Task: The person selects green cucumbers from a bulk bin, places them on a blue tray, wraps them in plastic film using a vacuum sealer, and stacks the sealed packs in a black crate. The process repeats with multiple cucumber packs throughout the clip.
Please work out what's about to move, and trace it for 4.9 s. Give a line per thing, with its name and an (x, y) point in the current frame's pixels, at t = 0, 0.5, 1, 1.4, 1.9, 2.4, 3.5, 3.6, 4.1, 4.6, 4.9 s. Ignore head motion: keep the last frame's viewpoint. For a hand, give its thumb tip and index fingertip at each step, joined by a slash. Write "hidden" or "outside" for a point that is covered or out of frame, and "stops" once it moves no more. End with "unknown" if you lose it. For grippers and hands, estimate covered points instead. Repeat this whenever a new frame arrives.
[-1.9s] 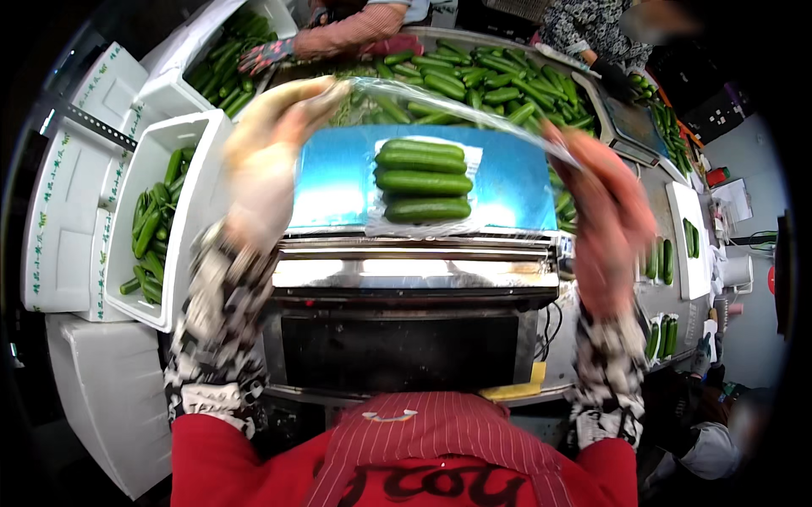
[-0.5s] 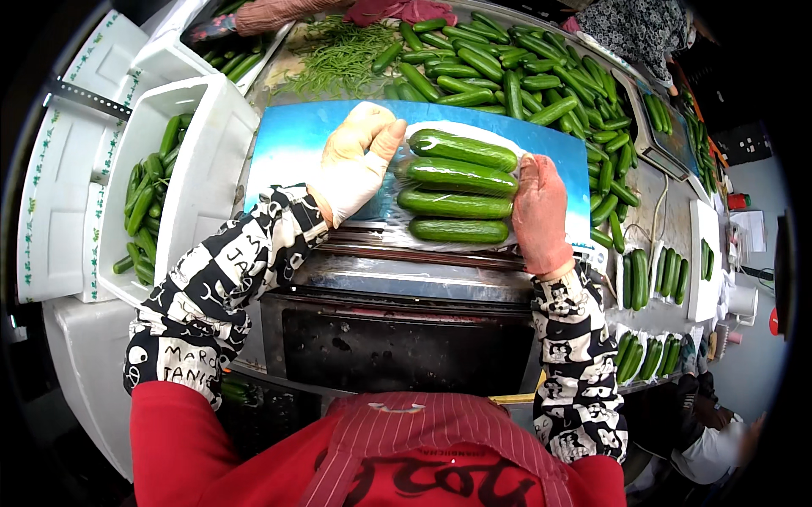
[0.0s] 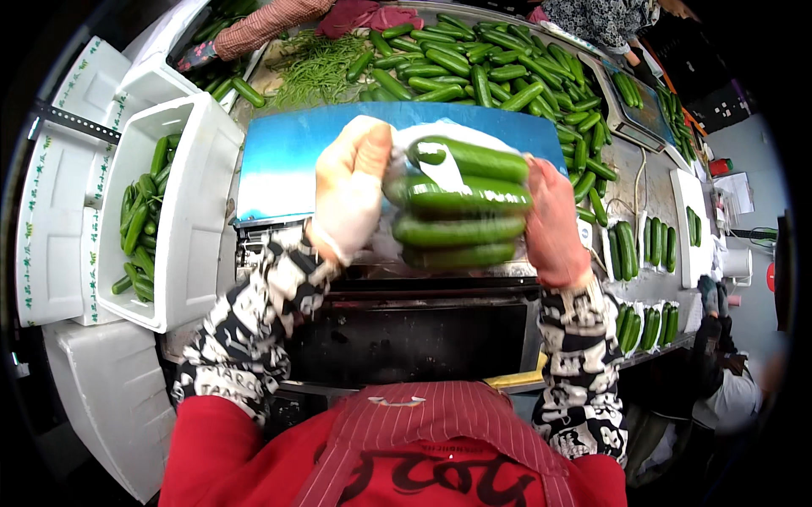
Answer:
cucumber pack on white foam net: (462, 203) (435, 368) (392, 402) (392, 440) (374, 461) (297, 417) (293, 409) (290, 411) hidden hidden hidden
cucumber pack on white foam net: (628, 328) (628, 328) (628, 328) (628, 328) (628, 328) (628, 328) (628, 328) (628, 328) (615, 319) (591, 321) (587, 330)
clear plastic film: (459, 190) (412, 309) (389, 360) (379, 406) (369, 452) (300, 422) hidden hidden hidden hidden hidden
left hand: (382, 128)/(399, 151) (369, 339)/(364, 339) (372, 428)/(363, 379) (404, 462)/(375, 429) (377, 482)/(344, 426) (273, 421)/(274, 419) (292, 380)/(270, 380) (292, 377)/(269, 375) (287, 375)/(246, 360) (580, 312)/(569, 285) (597, 312)/(599, 284)
right hand: (524, 157)/(502, 170) (469, 327)/(463, 329) (433, 357)/(433, 318) (404, 400)/(378, 392) (393, 455)/(390, 446) (349, 456)/(344, 441) (473, 398)/(480, 375) (573, 362)/(586, 350) (624, 316)/(630, 318) (601, 327)/(615, 317) (615, 342)/(619, 337)

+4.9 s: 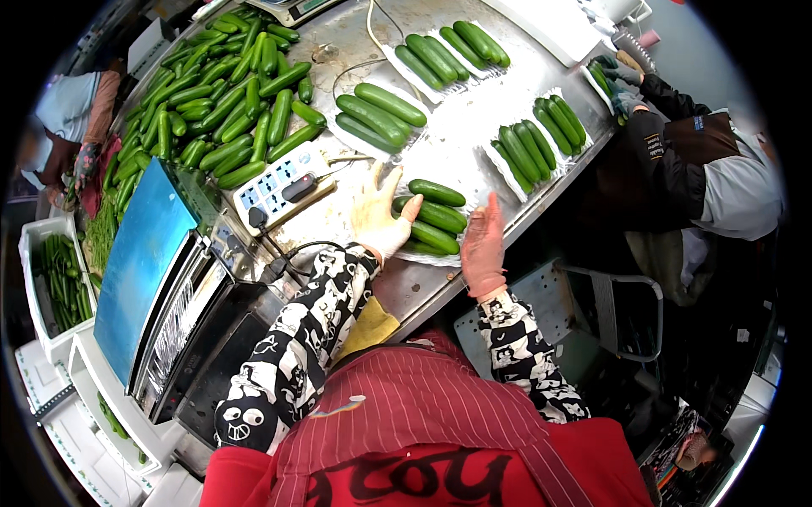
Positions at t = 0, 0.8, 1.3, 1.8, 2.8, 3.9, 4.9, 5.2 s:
cucumber pack on white foam net: (429, 226) (428, 231) (429, 233) (424, 229) (127, 304) stops
short green cucumber: (436, 193) (426, 165) (496, 180) (480, 208) (126, 248) (109, 244) (126, 271) (101, 271)
pair of green cucumbers: hidden hidden hidden hidden hidden (87, 323) (115, 288) (101, 317)
left hand: (418, 200)/(398, 168) (416, 206)/(410, 191) (412, 213)/(401, 208) (409, 207)/(405, 204) (120, 294)/(126, 292) (72, 318)/(82, 293) (127, 295)/(118, 277) (107, 309)/(105, 303)
right hand: (475, 212)/(490, 195) (454, 176)/(448, 147) (482, 193)/(487, 191) (467, 218)/(463, 215) (124, 273)/(141, 252) (111, 265)/(114, 239) (130, 264)/(128, 252) (108, 269)/(105, 261)

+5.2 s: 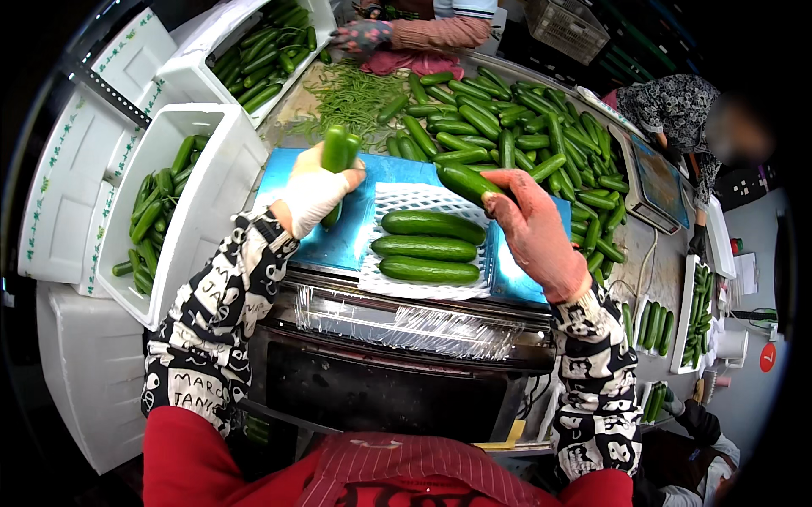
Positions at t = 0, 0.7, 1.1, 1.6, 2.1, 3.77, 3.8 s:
short green cucumber: (471, 185) (505, 222) (513, 231) (501, 236) (473, 256) (436, 271) (436, 271)
pair of green cucumbers: (337, 165) (324, 223) (332, 229) (400, 270) (287, 243) (431, 202) (441, 179)
green cucumber: (429, 270) (429, 270) (429, 270) (429, 270) (366, 260) (523, 209) (545, 202)
left hand: (362, 178)/(360, 166) (331, 214)/(360, 186) (341, 222)/(370, 194) (393, 281)/(414, 242) (325, 288)/(321, 233) (423, 105)/(470, 177) (428, 97)/(465, 168)
right hand: (486, 203)/(479, 186) (514, 241)/(500, 217) (536, 238)/(511, 225) (488, 265)/(497, 235) (476, 284)/(489, 251) (508, 174)/(498, 147) (525, 167)/(512, 140)

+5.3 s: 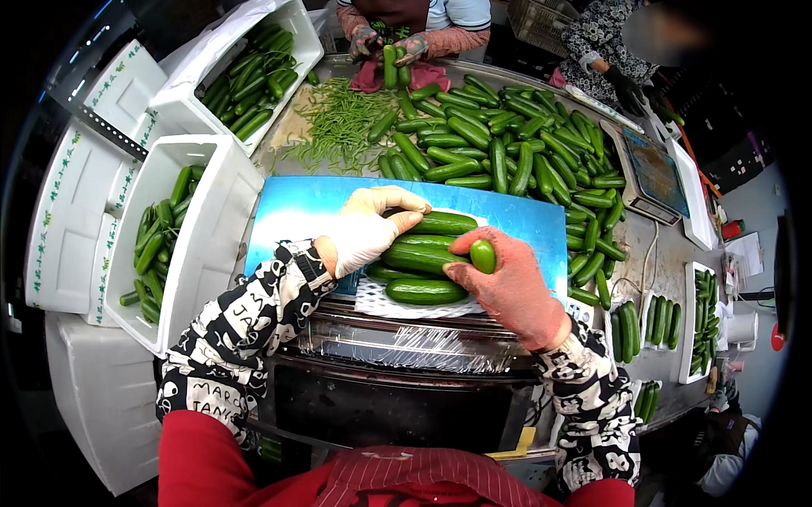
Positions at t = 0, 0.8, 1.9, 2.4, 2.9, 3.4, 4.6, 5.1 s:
cucumber pack on white foam net: (424, 259) (424, 259) (414, 266) (419, 259) (422, 260) (422, 260) (426, 242) (422, 252)
green cucumber: (482, 255) (407, 227) hidden (419, 234) (425, 236) (425, 236) hidden hidden
clear plastic film: (429, 345) (429, 345) (429, 345) (429, 345) (429, 345) (409, 341) (427, 235) (421, 244)
left hand: (418, 219)/(427, 213) (391, 187)/(412, 180) (413, 210)/(417, 193) (397, 182)/(421, 194) (336, 241)/(334, 225) (324, 323)/(334, 321) (379, 215)/(381, 194) (365, 211)/(365, 217)
right hand: (453, 269)/(460, 254) (408, 242)/(391, 203) (398, 300)/(409, 218) (406, 212)/(419, 205) (510, 245)/(510, 224) (508, 338)/(495, 333) (484, 231)/(489, 227) (481, 244)/(480, 242)

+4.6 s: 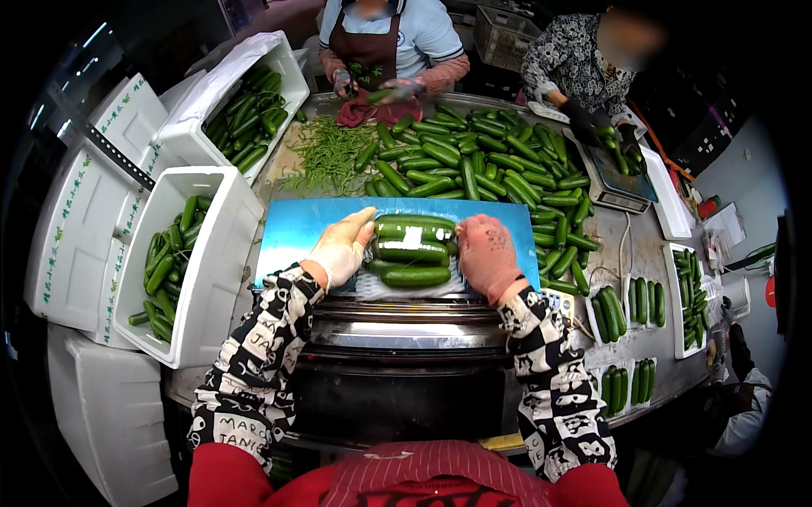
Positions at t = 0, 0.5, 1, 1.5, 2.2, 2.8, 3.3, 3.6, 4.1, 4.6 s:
cucumber pack on white foam net: (412, 250) (410, 258) (413, 259) (422, 259) (470, 393) (414, 450) (422, 490) (425, 498) (280, 492) (269, 473)
short green cucumber: (415, 275) (411, 290) (415, 290) (421, 291) hidden hidden hidden hidden hidden hidden
clear plastic film: (412, 241) (408, 249) (410, 252) (419, 250) (446, 369) (402, 447) (415, 503) outside (270, 500) (264, 476)
left hand: (370, 228)/(370, 211) (357, 226)/(358, 232) (353, 250)/(365, 224) (355, 242)/(363, 233) (422, 348)/(414, 340) (354, 449)/(368, 435) outside/(398, 478) outside/(403, 471) (259, 501)/(247, 471) (254, 470)/(243, 483)
right hand: (461, 233)/(465, 230) (459, 243)/(458, 242) (463, 247)/(462, 247) (468, 246)/(466, 249) (508, 370)/(518, 347) (443, 405)/(442, 377) (422, 455)/(407, 449) (419, 458)/(412, 455) (347, 491)/(342, 480) (300, 496)/(300, 486)

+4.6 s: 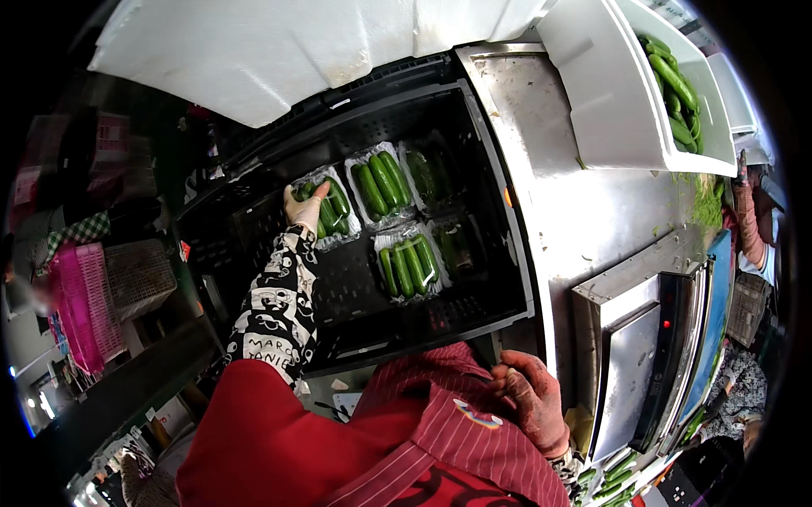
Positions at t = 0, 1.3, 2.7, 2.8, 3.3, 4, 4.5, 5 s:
cucumber pack on white foam net: (322, 208) (271, 183) hidden hidden hidden hidden hidden hidden
cucumber pack on white foam net: (575, 487) (575, 487) (575, 479) (575, 479) (574, 483) (703, 404) (704, 340) (699, 349)
green cucumber: hidden hidden (575, 473) (575, 473) (576, 478) (710, 385) (709, 319) (711, 329)
left hand: (323, 193)/(289, 185) (325, 154)/(298, 114) (584, 478)/(594, 467) (584, 478)/(592, 466) (589, 489)/(595, 480) (719, 382)/(725, 361) (709, 293)/(707, 273) (704, 310)/(703, 286)
right hand: (510, 373)/(504, 355) (524, 410)/(526, 389) (548, 477)/(542, 479) (547, 478)/(542, 478) (540, 477)/(550, 474) (678, 404)/(690, 395) (691, 363)/(695, 354) (711, 341)/(714, 331)

